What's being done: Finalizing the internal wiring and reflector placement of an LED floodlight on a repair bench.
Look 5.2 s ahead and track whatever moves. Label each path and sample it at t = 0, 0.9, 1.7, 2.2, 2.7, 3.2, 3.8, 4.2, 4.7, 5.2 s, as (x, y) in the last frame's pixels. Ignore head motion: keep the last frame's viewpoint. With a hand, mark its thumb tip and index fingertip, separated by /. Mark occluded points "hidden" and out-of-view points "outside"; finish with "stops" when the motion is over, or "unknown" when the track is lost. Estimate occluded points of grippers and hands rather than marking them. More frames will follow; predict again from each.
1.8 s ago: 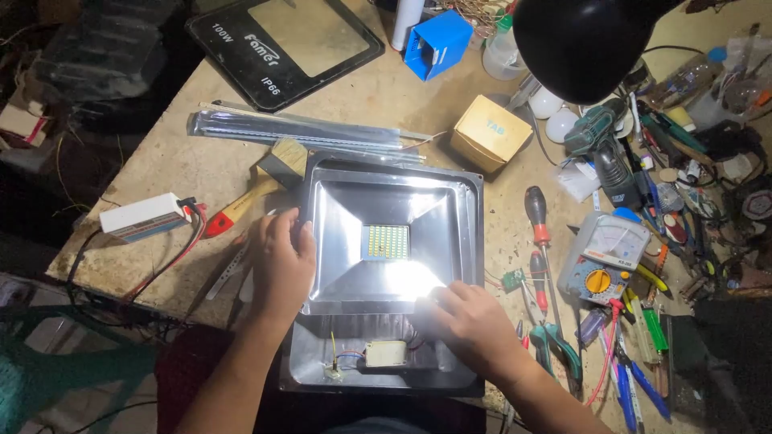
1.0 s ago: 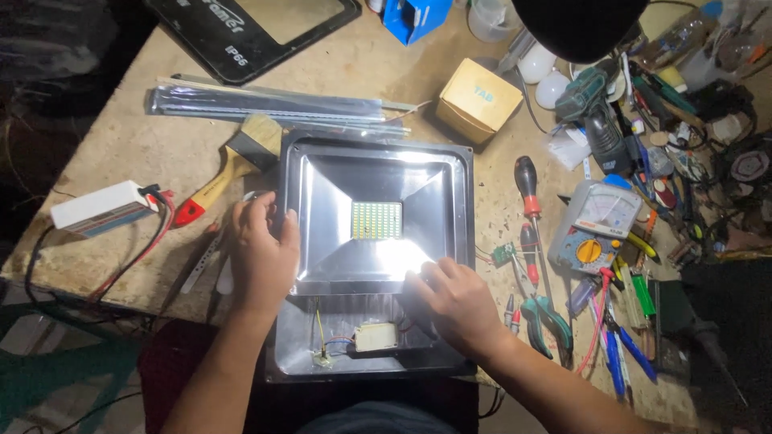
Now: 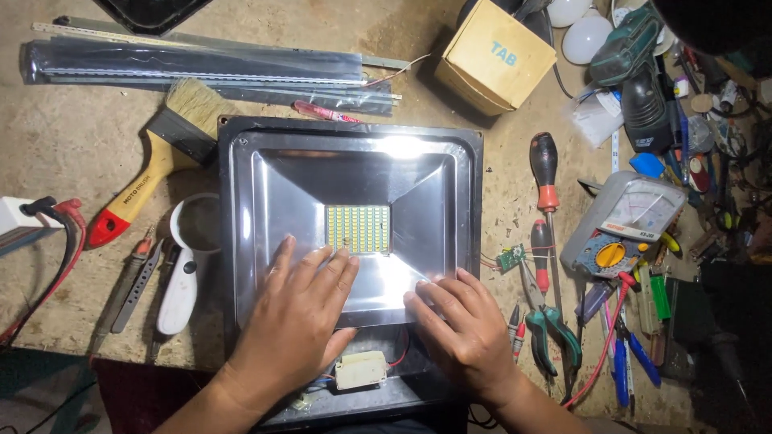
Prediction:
silver floodlight reflector: (357, 228) (349, 230) (354, 233) (355, 235) (360, 240) (369, 258) (370, 253) (367, 251) (368, 254) (361, 243)
black LED floodlight housing: (351, 270) (351, 270) (351, 270) (351, 270) (351, 270) (348, 280) (351, 276) (353, 280) (351, 271) (360, 300)
left hand: (357, 334)/(356, 259) (353, 331)/(355, 260) (338, 328)/(356, 270) (332, 311)/(354, 294) (412, 394)/(401, 350) (415, 328)/(382, 305) (417, 303)/(400, 325) (423, 303)/(409, 333) (427, 321)/(405, 314) (336, 390)/(325, 383)
right hand: (418, 313)/(408, 295) (391, 339)/(395, 331) (419, 344)/(425, 319) (426, 315)/(419, 312) (442, 329)/(433, 313) (461, 301)/(464, 308) (465, 297)/(459, 309) (463, 297)/(457, 309) (462, 303)/(456, 313) (437, 317)/(426, 313)

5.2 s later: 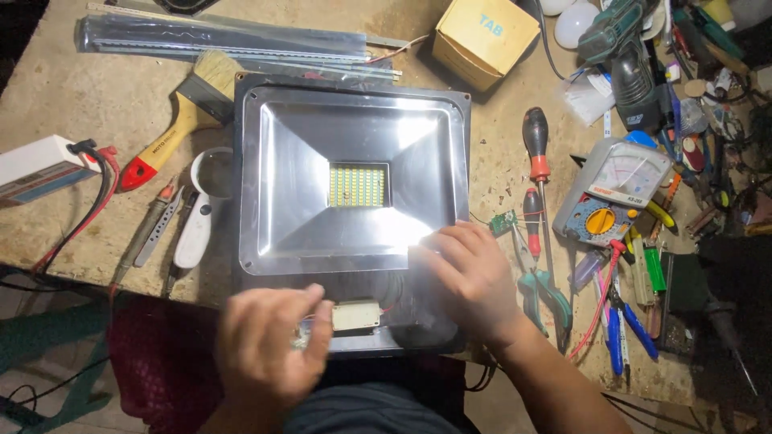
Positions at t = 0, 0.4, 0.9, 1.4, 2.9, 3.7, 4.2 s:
left hand: (326, 300)/(317, 292) (256, 236)/(230, 199) (246, 230)/(231, 200) (303, 270)/(319, 246) (354, 285)/(367, 219) (348, 287)/(351, 215) (354, 279)/(345, 214)
right hand: (424, 253)/(413, 249) (445, 272)/(471, 213) (452, 275)/(477, 224) (443, 274)/(454, 231) (427, 277)/(427, 233) (418, 277)/(418, 235) (417, 275)/(418, 234)

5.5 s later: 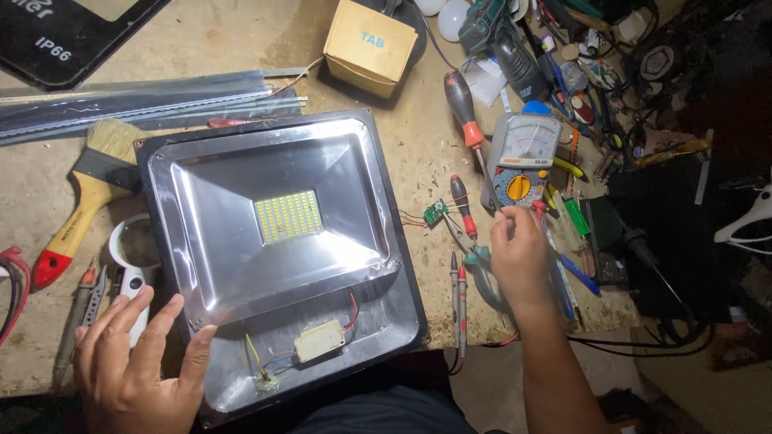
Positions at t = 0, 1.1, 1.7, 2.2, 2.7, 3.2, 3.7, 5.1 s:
long screwdriver with red and black handle: (486, 171) (696, 177) (703, 184) (641, 191) (713, 247) (699, 251) (698, 250) (650, 222)
left hand: (208, 322)/(179, 305) (341, 384)/(355, 322) (332, 373)/(330, 317) (362, 384)/(344, 311) (397, 294)/(389, 262) (394, 282)/(397, 271) (394, 306)/(389, 295) (379, 324)/(350, 273)
right hand: (501, 220)/(500, 217) (570, 201)/(579, 196) (572, 192)/(584, 187) (531, 211)/(536, 203) (597, 256)/(617, 246) (596, 268)/(621, 249) (598, 270)/(629, 250) (581, 240)/(605, 216)

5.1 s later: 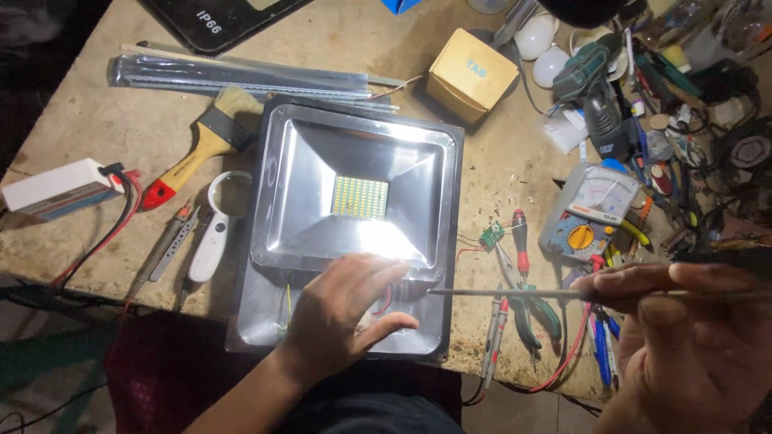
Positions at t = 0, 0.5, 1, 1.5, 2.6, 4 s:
long screwdriver with red and black handle: (724, 297) (768, 69) (687, 27) (665, 16) (661, 21) (637, 5)
left hand: (420, 324)/(406, 269) (368, 279)/(366, 260) stops
right hand: (646, 294)/(678, 275) (632, 110)/(645, 100) (573, 80)/(586, 68) (558, 78)/(567, 63) (557, 79)/(567, 61) (527, 73)/(546, 76)

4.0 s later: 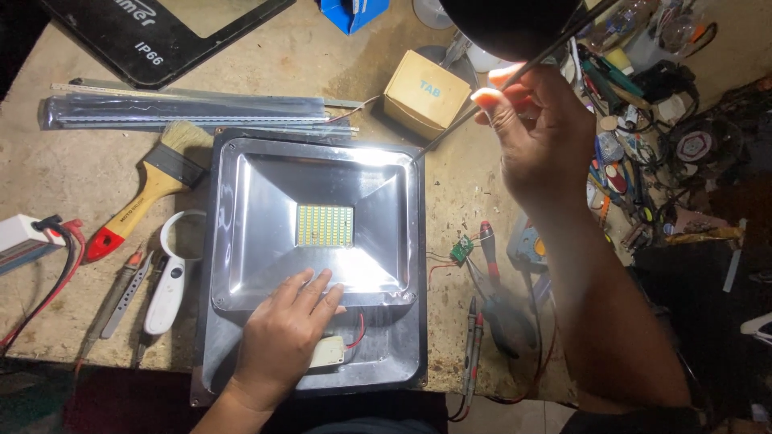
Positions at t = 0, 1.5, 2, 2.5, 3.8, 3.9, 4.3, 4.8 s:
long screwdriver with red and black handle: (577, 28) (565, 51) (564, 54) (567, 49) (600, 36) (594, 44) (584, 47) (556, 35)
left hand: (343, 308)/(338, 286) (334, 306)/(335, 282) (335, 309)/(338, 281) (334, 310)/(337, 281) (331, 311)/(338, 283) (332, 312)/(338, 283) (378, 283)/(369, 243) (458, 119)/(435, 120)
right hand: (482, 94)/(499, 97) (488, 100)/(488, 95) (487, 95)/(491, 91) (486, 95)/(487, 92) (468, 102)/(485, 100) (466, 107)/(482, 103) (460, 111)/(462, 104) (469, 103)/(464, 118)

